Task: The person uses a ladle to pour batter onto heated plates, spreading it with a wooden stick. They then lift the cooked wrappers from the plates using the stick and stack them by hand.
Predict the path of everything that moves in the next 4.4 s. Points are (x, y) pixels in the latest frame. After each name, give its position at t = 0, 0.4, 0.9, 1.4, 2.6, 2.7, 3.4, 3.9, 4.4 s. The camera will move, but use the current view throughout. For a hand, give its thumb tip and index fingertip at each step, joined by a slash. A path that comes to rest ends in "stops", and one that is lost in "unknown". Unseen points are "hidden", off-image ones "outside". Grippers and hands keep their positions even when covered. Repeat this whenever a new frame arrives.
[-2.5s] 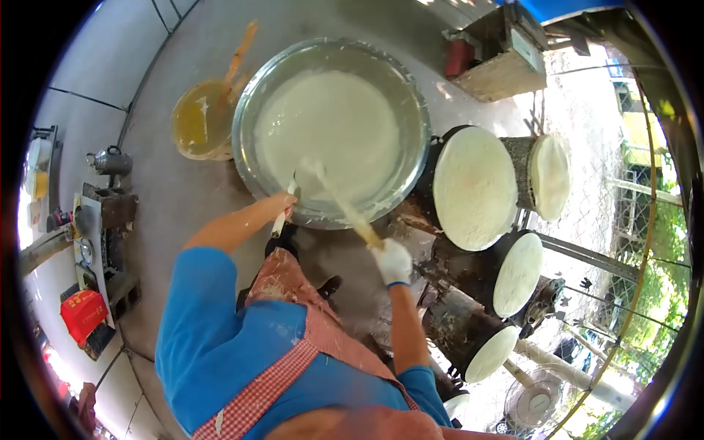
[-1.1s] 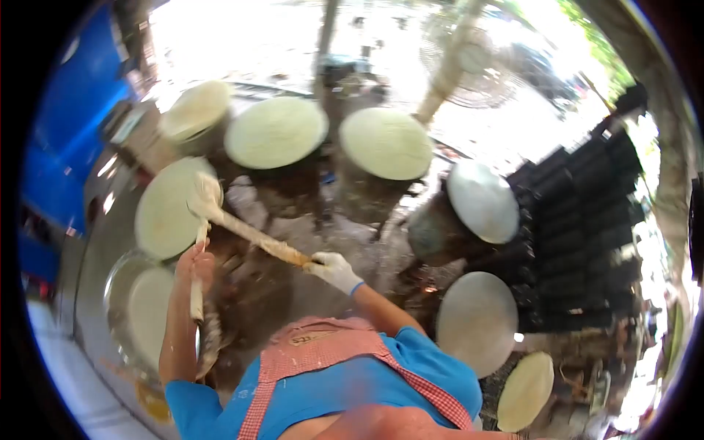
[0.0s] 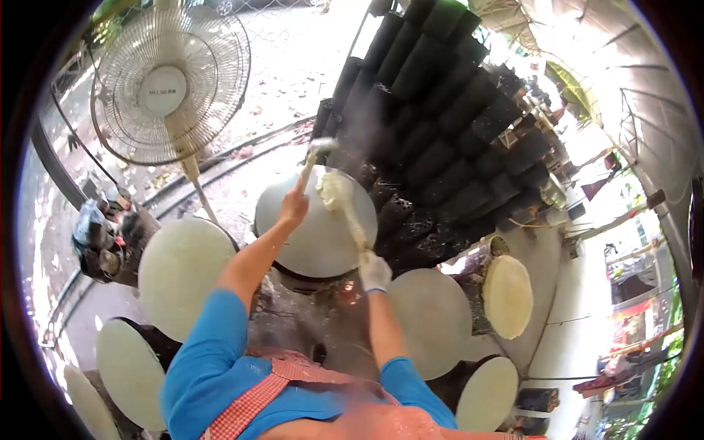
metal ladle with wooden handle: (306, 176) (248, 236) (237, 252) (223, 279) (214, 322) (211, 324) (179, 342) (174, 355) (183, 351)
flat wooden spreading stick: (353, 223) (357, 216) (323, 222) (340, 218) (322, 238) (325, 227) (349, 292) (310, 285) (288, 283)
left hand: (301, 198)/(301, 173) (241, 262)/(240, 236) (229, 277)/(227, 252) (230, 307)/(215, 281) (233, 343)/(211, 328) (233, 349)/(209, 332) (189, 364)/(176, 341) (173, 378)/(174, 366) (181, 373)/(188, 360)
right hand: (364, 255)/(369, 256) (361, 239)/(361, 239) (331, 251)/(332, 247) (364, 236)/(362, 241) (369, 244)/(362, 241) (366, 237)/(359, 233) (358, 335)/(358, 335) (308, 316)/(313, 314) (302, 308)/(308, 308)

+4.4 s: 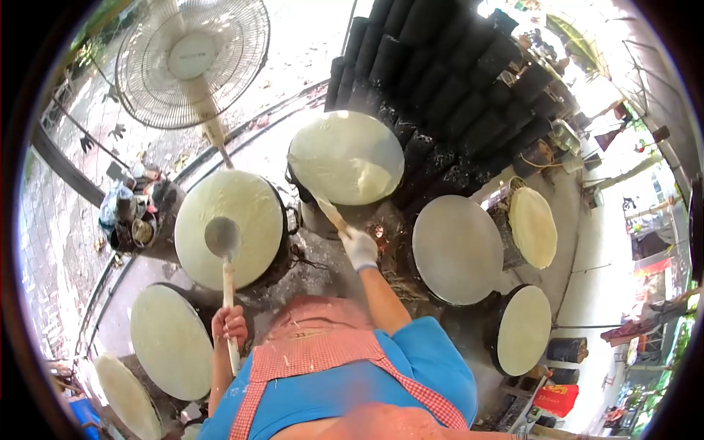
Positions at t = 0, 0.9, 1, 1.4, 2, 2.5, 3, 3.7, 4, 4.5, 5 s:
metal ladle with wooden handle: (228, 284) (254, 270) (255, 271) (243, 273) (286, 187) (303, 194) (269, 279) outside outside outside outside
flat wooden spreading stick: (328, 209) (373, 163) (367, 170) (371, 180) (378, 187) (349, 184) (324, 226) outside outside hidden (101, 348)
round cooked wrapper: outside outside outside outside outside outside outside outside outside outside (131, 392)
left hand: (225, 309)/(233, 292) (251, 284)/(249, 296) (250, 286)/(246, 293) (239, 282)/(235, 294) (288, 194)/(284, 199) (311, 202)/(309, 204) (275, 282)/(276, 286) outside outside outside outside
right hand: (344, 232)/(349, 232) (377, 175)/(377, 179) (376, 187)/(378, 188) (382, 204)/(382, 206) (391, 209)/(395, 210) (373, 234)/(380, 231) (341, 246)/(345, 242) (269, 438)/(260, 436) outside unknown

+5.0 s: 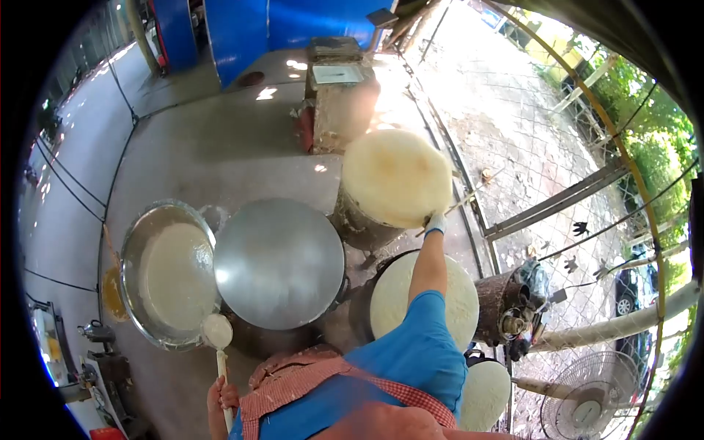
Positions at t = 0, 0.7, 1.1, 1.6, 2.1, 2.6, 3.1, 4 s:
metal ladle with wooden handle: (221, 363) (153, 334) (167, 331) (105, 311) (54, 261) (213, 418) outside outside
flat wooden spreading stick: (462, 200) (190, 283) (174, 327) (159, 340) (101, 249) (254, 439) outside outside
left hand: (219, 377)/(226, 368) (156, 344)/(158, 337) (172, 322)/(174, 323) (103, 309)/(107, 312) (57, 280)/(59, 272) (207, 411)/(204, 423) outside outside
right hand: (437, 206)/(433, 210) (207, 284)/(213, 275) (184, 336)/(194, 330) (165, 362)/(178, 358) (138, 333)/(143, 329) outside outside outside

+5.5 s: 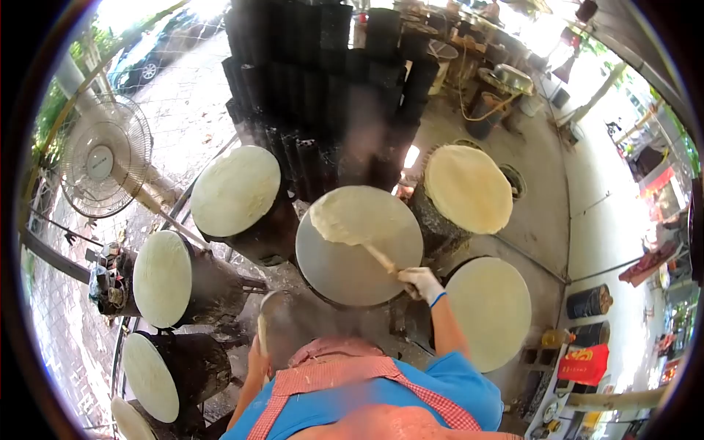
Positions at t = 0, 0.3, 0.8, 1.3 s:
metal ladle with wooden handle: (264, 330) (266, 341) (261, 350) (261, 362)
left hand: (268, 351)/(261, 331) (273, 361)/(262, 342) (274, 372)/(262, 354) (274, 381)/(263, 366)
right hand: (401, 274)/(397, 275) (395, 276)/(391, 273) (405, 267)/(402, 266) (403, 250)/(399, 249)

